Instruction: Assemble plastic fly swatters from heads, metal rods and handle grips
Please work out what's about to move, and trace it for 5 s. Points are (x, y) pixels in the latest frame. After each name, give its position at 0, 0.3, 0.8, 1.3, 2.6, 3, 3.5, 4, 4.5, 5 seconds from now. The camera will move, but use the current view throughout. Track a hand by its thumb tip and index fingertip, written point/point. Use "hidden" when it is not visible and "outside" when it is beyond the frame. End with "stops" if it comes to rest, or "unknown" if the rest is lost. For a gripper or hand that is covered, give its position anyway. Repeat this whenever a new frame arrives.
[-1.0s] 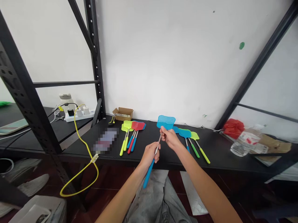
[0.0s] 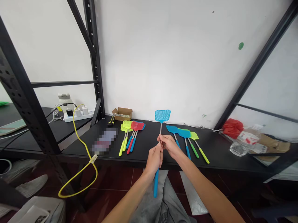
blue telescopic fly swatter: (160, 144) (159, 144) (161, 140) (161, 136) (169, 142) (163, 137) (156, 141) (148, 138) (145, 128) (138, 132)
left hand: (160, 143)/(162, 153) (159, 142)/(161, 151) (162, 143)/(165, 154) (163, 143)/(167, 154) (171, 151)/(173, 161) (159, 145)/(158, 154) (151, 145)/(146, 154) (135, 143)/(131, 150) (154, 136)/(154, 141) (138, 131)/(137, 136)
right hand: (159, 134)/(158, 141) (157, 132)/(157, 138) (159, 115)/(160, 119) (160, 122)/(158, 127) (167, 124)/(165, 128) (170, 125)/(168, 127) (181, 121)/(181, 123) (185, 122)/(183, 123) (181, 129)/(179, 129) (192, 133)/(188, 132)

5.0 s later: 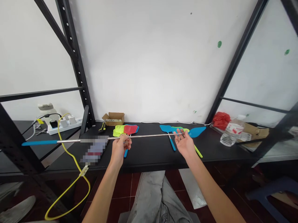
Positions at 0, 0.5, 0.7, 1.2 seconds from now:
left hand: (129, 136)/(129, 141) (114, 133)/(117, 142) (104, 133)/(110, 143) (108, 134)/(112, 147)
right hand: (184, 130)/(180, 130) (201, 132)/(191, 131) (202, 131)/(191, 132) (200, 133)/(191, 134)

